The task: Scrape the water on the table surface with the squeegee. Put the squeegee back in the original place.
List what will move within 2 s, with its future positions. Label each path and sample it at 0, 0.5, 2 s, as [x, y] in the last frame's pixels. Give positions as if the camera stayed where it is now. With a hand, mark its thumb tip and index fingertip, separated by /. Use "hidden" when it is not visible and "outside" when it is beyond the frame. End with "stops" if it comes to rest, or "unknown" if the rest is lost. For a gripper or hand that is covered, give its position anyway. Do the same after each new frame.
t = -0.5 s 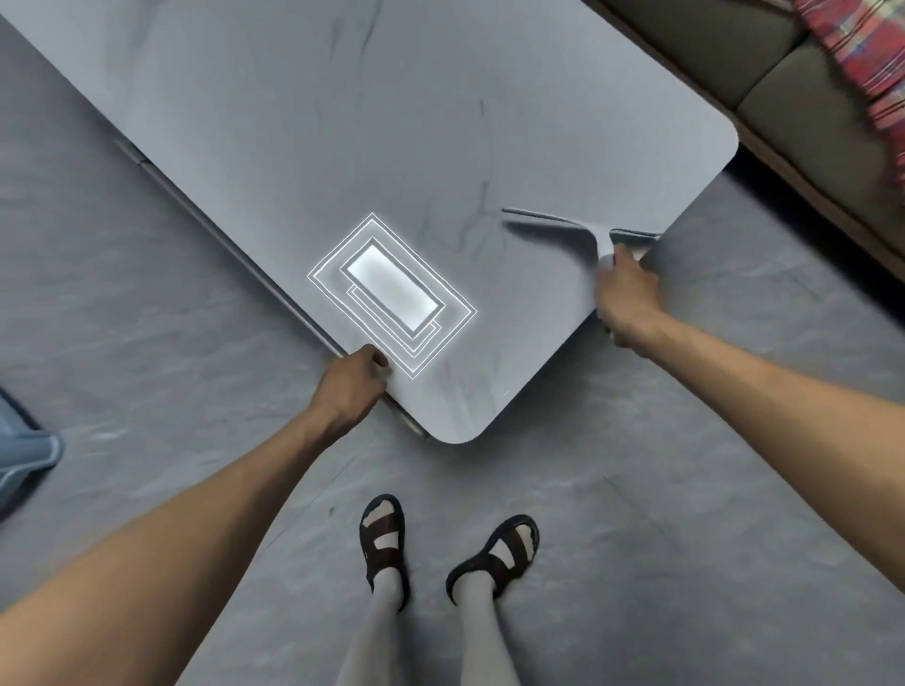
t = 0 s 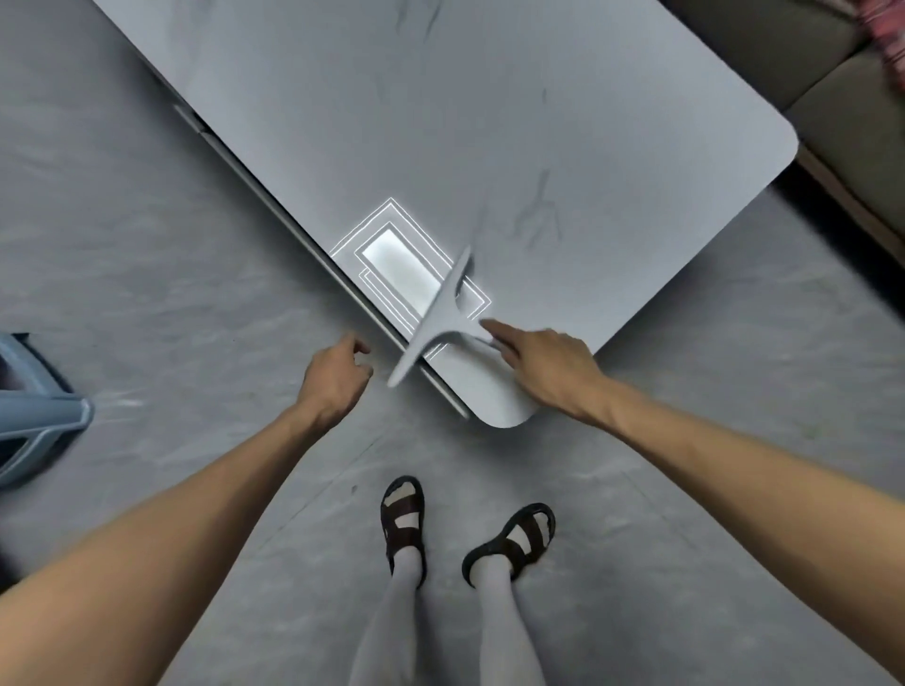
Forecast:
white squeegee: [443, 318] [624, 327] outside
left hand: [360, 364]/[365, 348] [408, 341]/[419, 328] outside
right hand: [501, 341]/[483, 316] [693, 359]/[671, 370] outside

